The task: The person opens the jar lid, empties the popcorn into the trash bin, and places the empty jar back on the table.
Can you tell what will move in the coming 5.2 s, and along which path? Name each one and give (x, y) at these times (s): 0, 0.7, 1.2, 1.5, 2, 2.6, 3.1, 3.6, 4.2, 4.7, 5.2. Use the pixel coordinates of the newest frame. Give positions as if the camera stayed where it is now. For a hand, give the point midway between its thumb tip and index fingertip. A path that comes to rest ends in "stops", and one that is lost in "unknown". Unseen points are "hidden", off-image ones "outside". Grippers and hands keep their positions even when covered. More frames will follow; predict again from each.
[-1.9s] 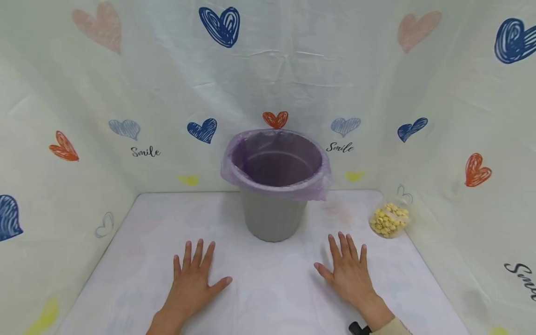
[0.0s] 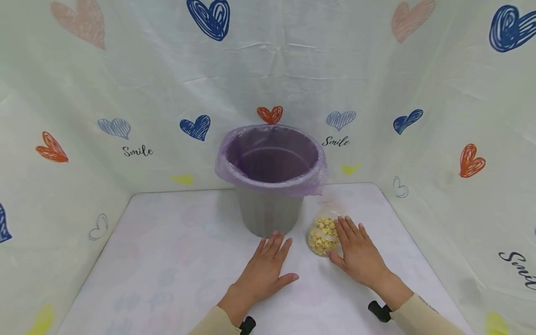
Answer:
clear plastic popcorn jar: (323, 235) (279, 259) (260, 269) (256, 270) (264, 265) (281, 262) (272, 270) (267, 271) (266, 272) (267, 274) (260, 271)
translucent round jar lid: (328, 225) (280, 247) (259, 257) (257, 259) (267, 255) (291, 259) (285, 268) (281, 272) (278, 274) (279, 273) (272, 270)
left hand: (291, 260) (276, 270) (254, 284) (246, 280) (256, 274) (280, 267) (271, 271) (270, 273) (267, 272) (268, 273) (261, 268)
right hand: (331, 240) (287, 265) (266, 276) (266, 277) (277, 274) (296, 274) (285, 272) (277, 274) (275, 275) (275, 276) (270, 273)

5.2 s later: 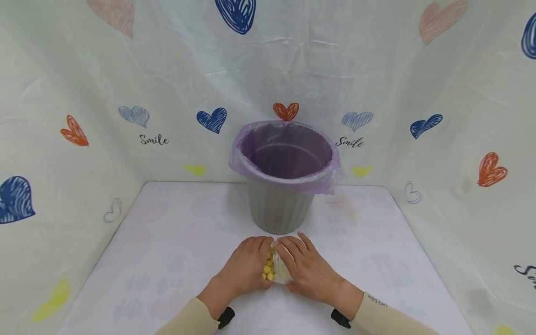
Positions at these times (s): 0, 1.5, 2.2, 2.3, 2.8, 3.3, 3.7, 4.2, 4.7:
clear plastic popcorn jar: (269, 265) (266, 262) (266, 262) (266, 262) (266, 263) (266, 261) (263, 256) (254, 254) (250, 253)
translucent round jar lid: (281, 265) (282, 259) (282, 259) (283, 260) (283, 260) (284, 262) (314, 253) (334, 253) (336, 252)
left hand: (270, 263) (267, 263) (268, 263) (268, 263) (267, 263) (264, 261) (257, 257) (247, 256) (243, 254)
right hand: (278, 268) (276, 260) (277, 261) (277, 264) (279, 261) (279, 266) (304, 247) (332, 253) (335, 250)

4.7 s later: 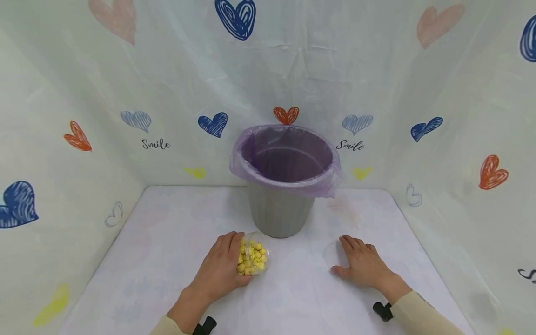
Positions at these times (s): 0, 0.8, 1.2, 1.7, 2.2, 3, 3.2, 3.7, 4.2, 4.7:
clear plastic popcorn jar: (250, 256) (218, 209) (217, 156) (244, 135) (251, 140) (255, 141) (256, 142) (258, 143) stops
left hand: (244, 258) (209, 212) (209, 157) (235, 132) (245, 134) (247, 138) (249, 135) (251, 135) (253, 136) (257, 136)
right hand: (337, 253) (330, 155) (320, 159) (322, 160) unknown

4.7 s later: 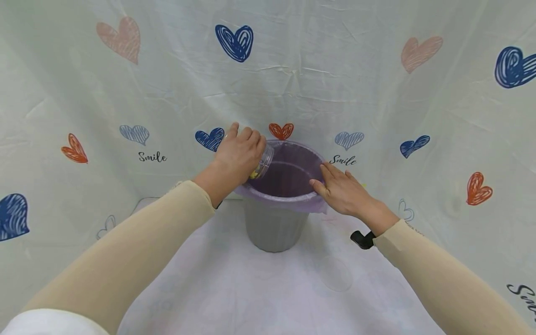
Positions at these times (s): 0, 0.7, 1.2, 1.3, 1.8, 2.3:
left hand: (253, 150) (254, 151) (258, 156) (260, 158) (262, 161) (254, 152)

